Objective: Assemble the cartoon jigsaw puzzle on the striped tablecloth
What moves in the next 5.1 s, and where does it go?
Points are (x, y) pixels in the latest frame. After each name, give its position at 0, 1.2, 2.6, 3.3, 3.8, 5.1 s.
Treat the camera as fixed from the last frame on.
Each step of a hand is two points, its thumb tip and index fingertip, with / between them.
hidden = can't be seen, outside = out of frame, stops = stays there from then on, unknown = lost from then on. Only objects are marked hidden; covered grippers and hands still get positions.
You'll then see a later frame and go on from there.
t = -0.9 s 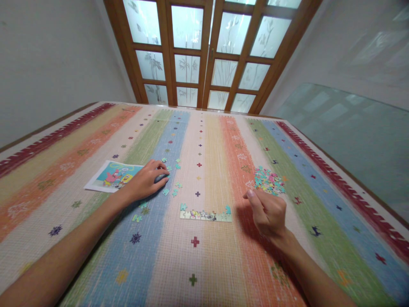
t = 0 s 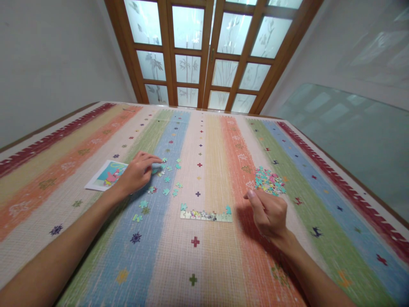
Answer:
turquoise puzzle piece: (178, 166) (178, 166) (178, 167) (178, 174) (183, 190) (184, 202)
left hand: (151, 166)/(162, 165) (148, 169)/(155, 169) (178, 169)/(175, 167) (176, 176)/(177, 172) (184, 184)/(182, 186) (184, 197)/(185, 199)

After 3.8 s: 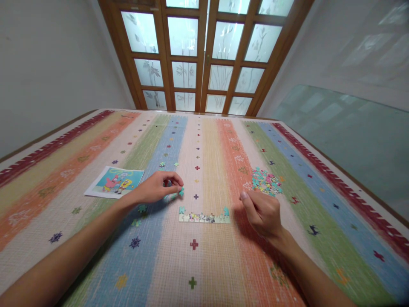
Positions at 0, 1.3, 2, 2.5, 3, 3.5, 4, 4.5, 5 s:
turquoise puzzle piece: (181, 193) (182, 205) stops
turquoise puzzle piece: (166, 183) (166, 183) (166, 183) (166, 183) (166, 183) (166, 183) (174, 186) (205, 216) (217, 210)
left hand: (181, 188)/(180, 189) (182, 200)/(184, 202) (183, 204)/(184, 203) (184, 202)/(186, 202) (162, 179)/(164, 179) (167, 185)/(164, 186) (172, 184)/(174, 186) (204, 214)/(202, 208) (201, 217)/(200, 215)
right hand: (244, 195)/(244, 211) (243, 195)/(246, 212) (243, 195)/(249, 215) (239, 195)/(246, 214) (236, 195)/(245, 214) (236, 195)/(245, 214) (236, 196)/(243, 214) (216, 216)/(211, 215) (220, 208)/(218, 211)

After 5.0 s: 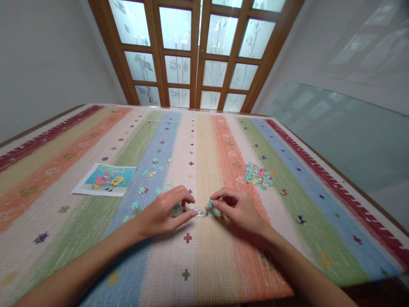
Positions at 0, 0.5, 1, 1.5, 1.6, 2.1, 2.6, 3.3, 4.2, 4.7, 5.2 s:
turquoise puzzle piece: (210, 204) (217, 199) stops
turquoise puzzle piece: (144, 173) (144, 173) (144, 173) (144, 173) (144, 173) (144, 173) (144, 173) (145, 173) (158, 172) (216, 195) (218, 194)
left hand: (194, 212)/(193, 209) (178, 216)/(175, 207) (179, 214)/(174, 207) (178, 215)/(174, 208) (179, 215)/(174, 208) (179, 215)/(174, 208) (179, 216)/(173, 209) (146, 176)/(143, 178) (159, 174)/(156, 174) (215, 198)/(214, 200) (215, 218)/(224, 211)
right hand: (213, 202)/(211, 205) (220, 198)/(218, 200) (222, 197)/(220, 199) (221, 199)/(220, 200) (220, 198)/(220, 200) (221, 201)/(220, 201) (219, 200)/(219, 201) (221, 201)/(219, 200) (220, 194)/(218, 196) (218, 196)/(218, 198) (220, 192)/(219, 197)

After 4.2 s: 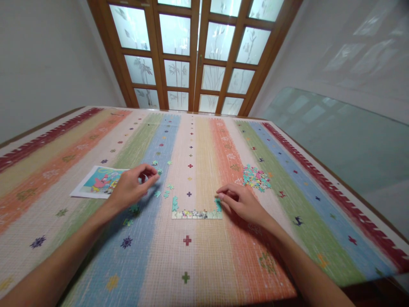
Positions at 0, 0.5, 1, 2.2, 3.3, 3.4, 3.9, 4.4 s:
turquoise puzzle piece: (158, 174) (215, 197) stops
left hand: (159, 176)/(156, 176) (214, 199)/(213, 202) (215, 220)/(223, 213) (198, 208)/(202, 194) (173, 216)/(178, 199) (171, 209)/(174, 193) (146, 180)/(152, 178) (154, 196)/(161, 190)

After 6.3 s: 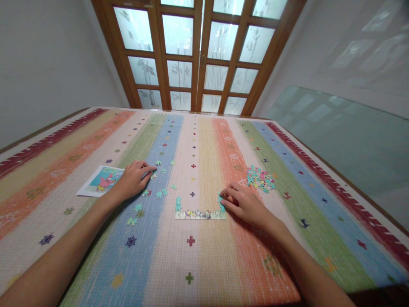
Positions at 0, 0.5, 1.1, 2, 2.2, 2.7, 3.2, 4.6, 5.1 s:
turquoise puzzle piece: (154, 175) (159, 178) (178, 195) stops
left hand: (152, 173)/(156, 172) (156, 177)/(161, 175) (178, 191)/(178, 195) (181, 191)/(179, 195) (182, 192)/(179, 195) (184, 195)/(178, 196) (180, 193)/(179, 196) (162, 186)/(168, 185) (145, 184)/(152, 182)
right hand: (224, 200)/(221, 200) (224, 200)/(221, 201) (223, 201)/(221, 201) (223, 201)/(221, 201) (223, 200)/(221, 201) (223, 201)/(221, 201) (225, 199)/(223, 201) (223, 201)/(217, 193) (226, 197)/(218, 195)

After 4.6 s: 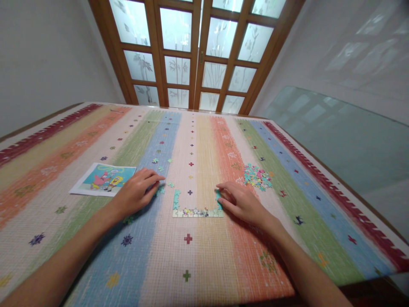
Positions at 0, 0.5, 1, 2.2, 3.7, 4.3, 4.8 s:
turquoise puzzle piece: hidden (156, 193) (157, 191) (197, 212) (217, 187) stops
left hand: (159, 185)/(165, 184) (141, 182)/(149, 180) (155, 194)/(157, 192) (194, 216)/(195, 211) (162, 186)/(165, 183) (145, 177)/(149, 176) (141, 190)/(144, 187)
right hand: (221, 199)/(215, 192) (224, 195)/(216, 194) (225, 195)/(216, 194) (203, 218)/(198, 221) (223, 190)/(216, 192) (223, 195)/(215, 193) (223, 194)/(215, 194)

